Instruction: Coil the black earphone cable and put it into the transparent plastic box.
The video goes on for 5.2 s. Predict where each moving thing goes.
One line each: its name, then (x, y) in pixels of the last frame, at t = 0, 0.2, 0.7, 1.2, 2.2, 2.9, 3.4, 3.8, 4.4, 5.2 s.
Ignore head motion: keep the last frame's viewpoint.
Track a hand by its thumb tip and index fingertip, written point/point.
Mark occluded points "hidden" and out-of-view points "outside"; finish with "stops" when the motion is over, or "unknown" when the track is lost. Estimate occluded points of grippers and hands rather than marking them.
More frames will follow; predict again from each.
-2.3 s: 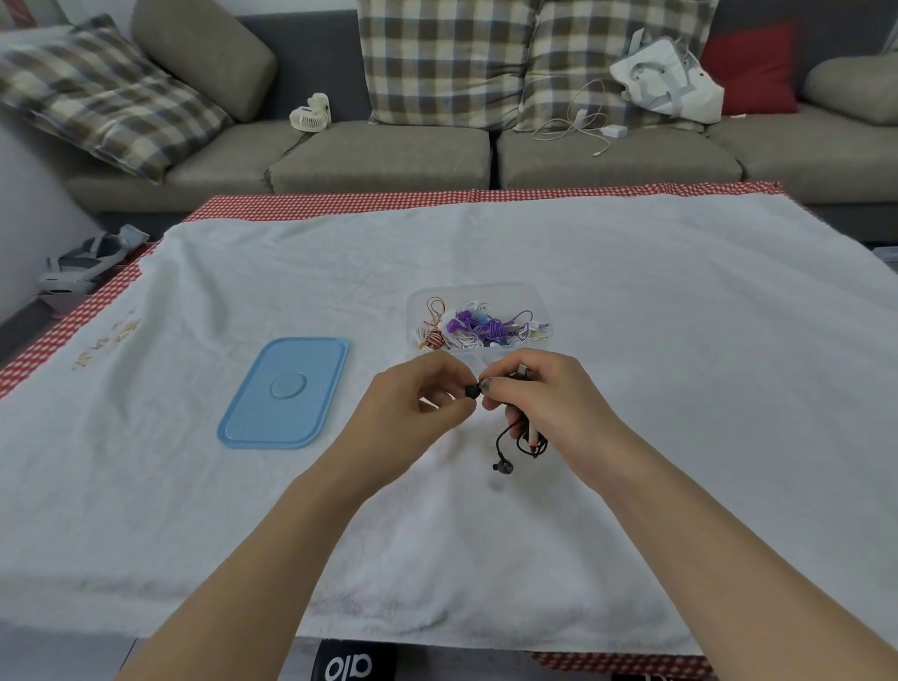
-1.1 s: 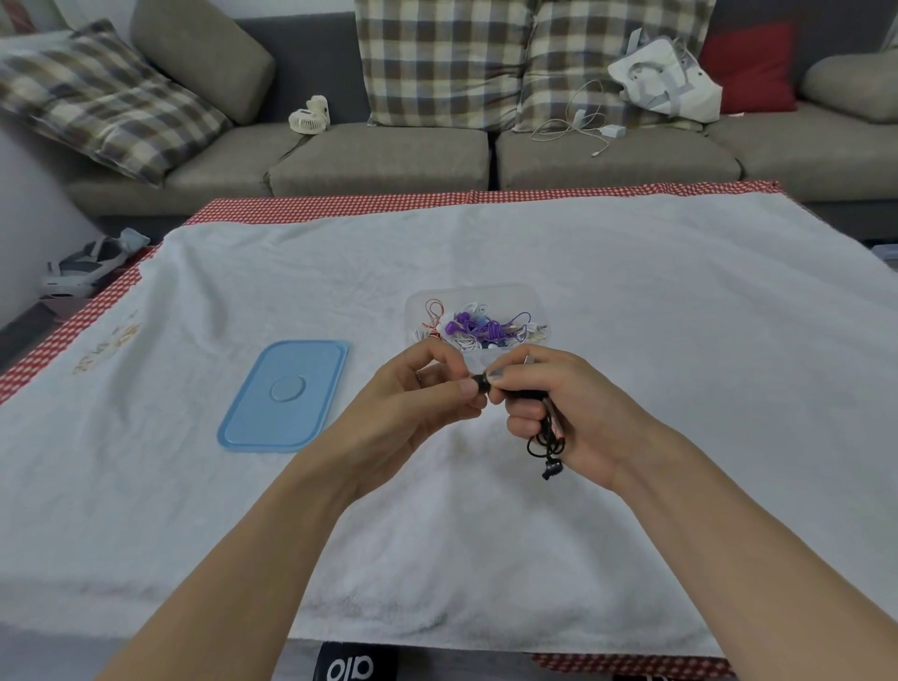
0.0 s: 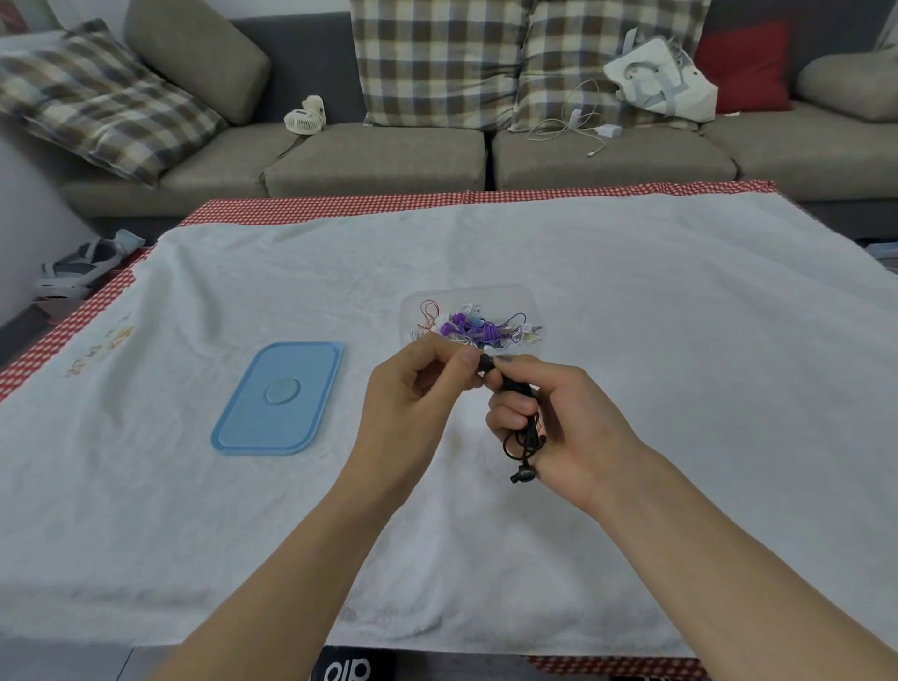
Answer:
black earphones: (525, 423) (526, 419) (530, 416) (513, 422) (517, 425) (525, 400) (520, 392) (518, 421) (484, 423) (507, 419)
small black ear tip: hidden hidden hidden hidden hidden (378, 391) (378, 391) (378, 391) (408, 388) (451, 384)
left hand: (469, 355)/(480, 372) (475, 362)/(475, 366) (471, 352)/(476, 356) (467, 354)/(477, 354) (467, 373)/(476, 368) (489, 451)/(499, 433) (500, 445)/(498, 447) (463, 393)/(465, 432) (389, 364)/(391, 381) (447, 385)/(452, 383)
right hand: (491, 366)/(494, 365) (493, 359)/(503, 361) (492, 355)/(507, 360) (481, 361)/(485, 367) (479, 365)/(483, 370) (508, 357)/(512, 356) (509, 357)/(510, 330) (480, 372)/(469, 370) (443, 399)/(437, 392) (469, 380)/(462, 368)

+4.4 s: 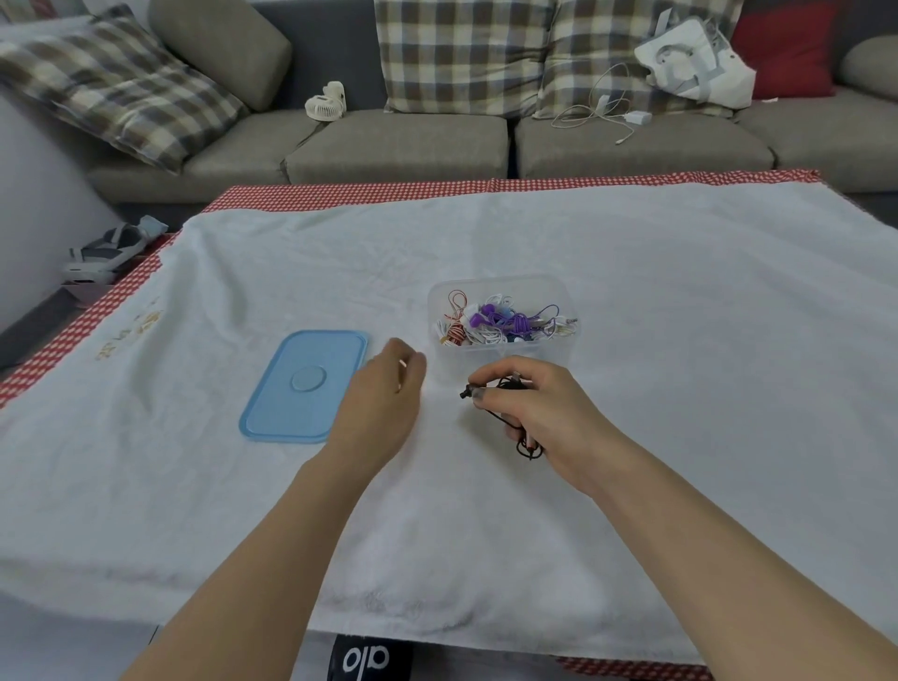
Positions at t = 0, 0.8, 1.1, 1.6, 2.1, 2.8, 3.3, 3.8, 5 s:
black earphones: (516, 417) (541, 414) (552, 416) (553, 417) (556, 422) (584, 429) (572, 423) (586, 420) (581, 422)
small black ear tip: (441, 379) (486, 376) (495, 377) (493, 378) (491, 378) (517, 385) (515, 372) (531, 366) hidden
left hand: (418, 355)/(419, 372) (479, 378)/(484, 375) (488, 378)/(492, 373) (494, 384)/(495, 369) (486, 389)/(494, 378) (511, 390)/(517, 384) (512, 380)/(515, 371) (521, 370)/(530, 368) (518, 371)/(526, 376)
right hand: (474, 392)/(469, 384) (502, 373)/(494, 360) (513, 373)/(505, 360) (512, 372)/(503, 365) (510, 377)/(499, 372) (527, 385)/(522, 387) (523, 376)/(518, 371) (534, 369)/(541, 370) (529, 373)/(530, 369)

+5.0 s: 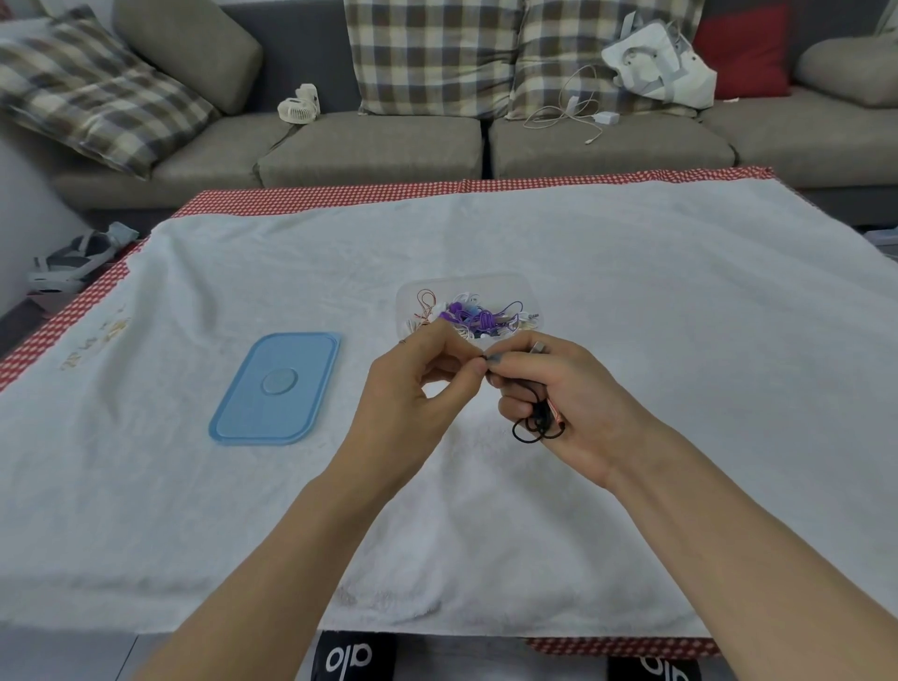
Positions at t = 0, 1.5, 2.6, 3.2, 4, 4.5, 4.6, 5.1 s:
black earphones: (537, 411) (539, 408) (548, 417) (508, 398) (498, 387) (523, 394) (525, 397) (538, 403)
small black ear tip: hidden (467, 365) (478, 364) (472, 324) (466, 311) (466, 336) (467, 341) (479, 345)
left hand: (477, 365)/(483, 369) (476, 375)/(477, 354) (476, 374)/(459, 368) (460, 328)/(469, 333) (460, 323)/(468, 313) (455, 348)/(470, 332) (458, 354)/(468, 336) (465, 350)/(470, 341)
right hand: (488, 367)/(488, 363) (487, 362)/(482, 358) (485, 367)/(495, 371) (476, 326)/(480, 328) (478, 314)/(470, 315) (485, 333)/(479, 327) (488, 338)/(479, 330) (492, 348)/(501, 349)

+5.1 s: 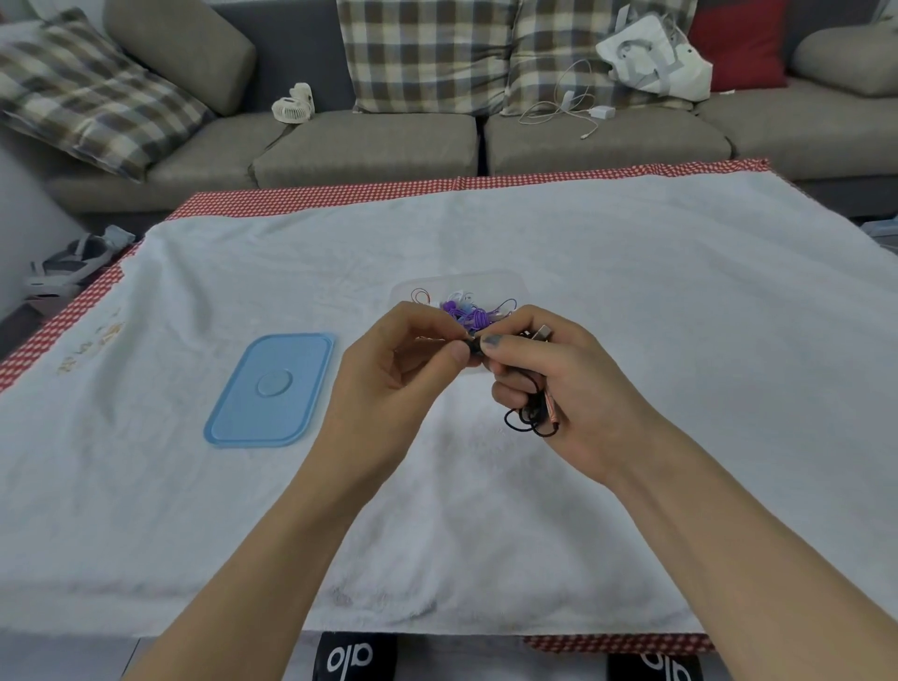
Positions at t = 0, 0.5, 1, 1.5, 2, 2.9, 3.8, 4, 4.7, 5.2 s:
black earphones: (530, 402) (522, 398) (525, 395) (511, 394) (509, 401) (499, 395) (501, 391) (502, 389) (514, 382) (523, 386)
small black ear tip: (470, 344) (466, 336) (464, 331) (468, 323) (456, 322) (454, 312) (451, 312) (449, 307) (460, 307) (469, 310)
left hand: (457, 349)/(460, 340) (452, 338)/(459, 334) (449, 333)/(455, 325) (458, 335)/(464, 323) (447, 329)/(454, 324) (444, 317)/(450, 311) (442, 319)/(455, 304) (441, 317)/(456, 307) (445, 315)/(467, 302) (461, 315)/(468, 314)
right hand: (484, 347)/(492, 348) (477, 336)/(490, 341) (481, 331)/(495, 335) (477, 325)/(484, 331) (469, 329)/(471, 331) (464, 320)/(471, 322) (465, 319)/(475, 321) (465, 313)/(472, 314) (483, 314)/(475, 304) (490, 318)/(487, 316)

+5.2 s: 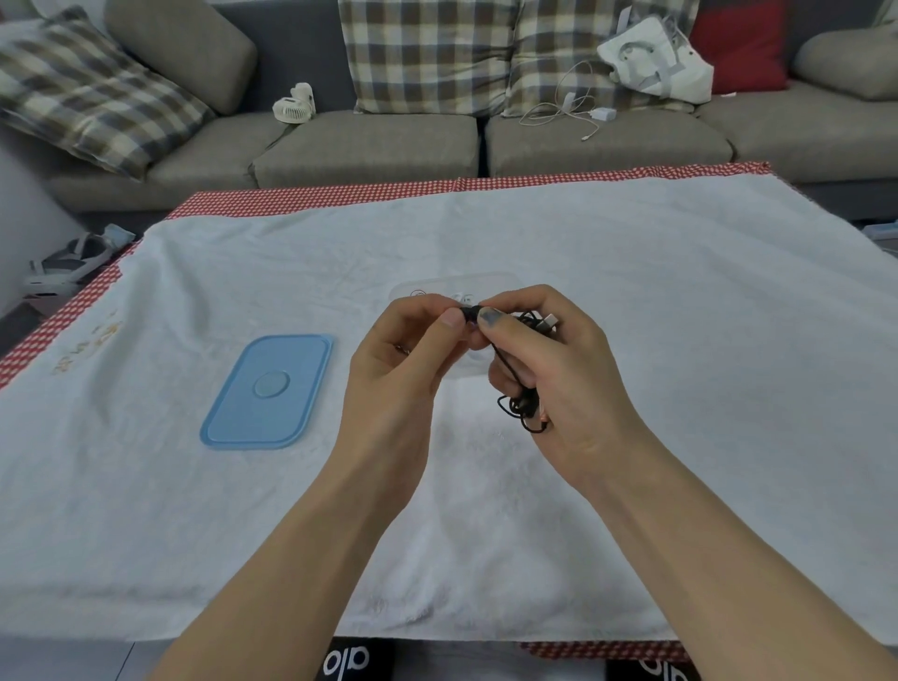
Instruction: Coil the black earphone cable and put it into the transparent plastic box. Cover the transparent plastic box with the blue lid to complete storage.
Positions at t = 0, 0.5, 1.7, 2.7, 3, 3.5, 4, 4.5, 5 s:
black earphones: (522, 390) (519, 396) (464, 400) (463, 379) (457, 324) (447, 251) (416, 304) (400, 328) (400, 328)
blue plastic lid: (268, 390) (268, 390) (268, 390) (268, 390) (268, 390) (268, 390) (268, 390) (286, 370) (325, 255)
small black ear tip: (467, 313) (466, 314) (455, 315) (454, 327) hidden hidden hidden hidden hidden
left hand: (459, 318)/(467, 318) (457, 321)/(454, 317) (450, 325)/(466, 306) (455, 337)/(464, 321) (428, 325)/(438, 313) (416, 299)/(420, 293) (362, 308)/(363, 290) (320, 398)/(265, 384) (273, 241)/(272, 270)
right hand: (488, 321)/(485, 319) (477, 324)/(485, 332) (464, 321)/(473, 334) (473, 323)/(467, 331) (455, 301)/(446, 322) (481, 277)/(456, 249) (433, 339)/(448, 341) (410, 352)/(411, 313) (441, 260)/(446, 220)

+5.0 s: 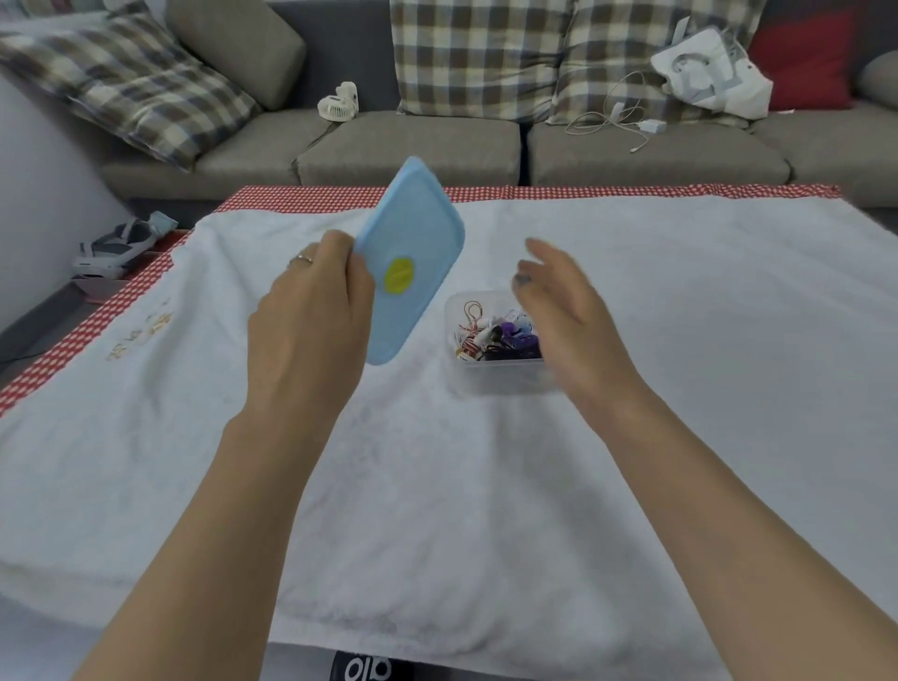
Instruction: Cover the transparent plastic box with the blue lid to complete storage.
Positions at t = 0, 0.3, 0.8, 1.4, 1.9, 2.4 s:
blue plastic lid: (404, 267) (496, 313) (535, 322) (516, 324) (516, 326) (524, 335)
transparent plastic box: (505, 345) (505, 345) (505, 345) (505, 345) (529, 352) (533, 372)
left hand: (352, 249)/(346, 278) (449, 257)/(468, 267) (470, 318)/(440, 315) (447, 314)/(440, 317) (441, 311)/(442, 313) (445, 315)/(452, 335)
right hand: (517, 277)/(521, 235) (573, 274)/(582, 247) (599, 281)/(598, 279) (588, 302)/(579, 296) (592, 304)/(586, 307) (605, 321)/(598, 326)

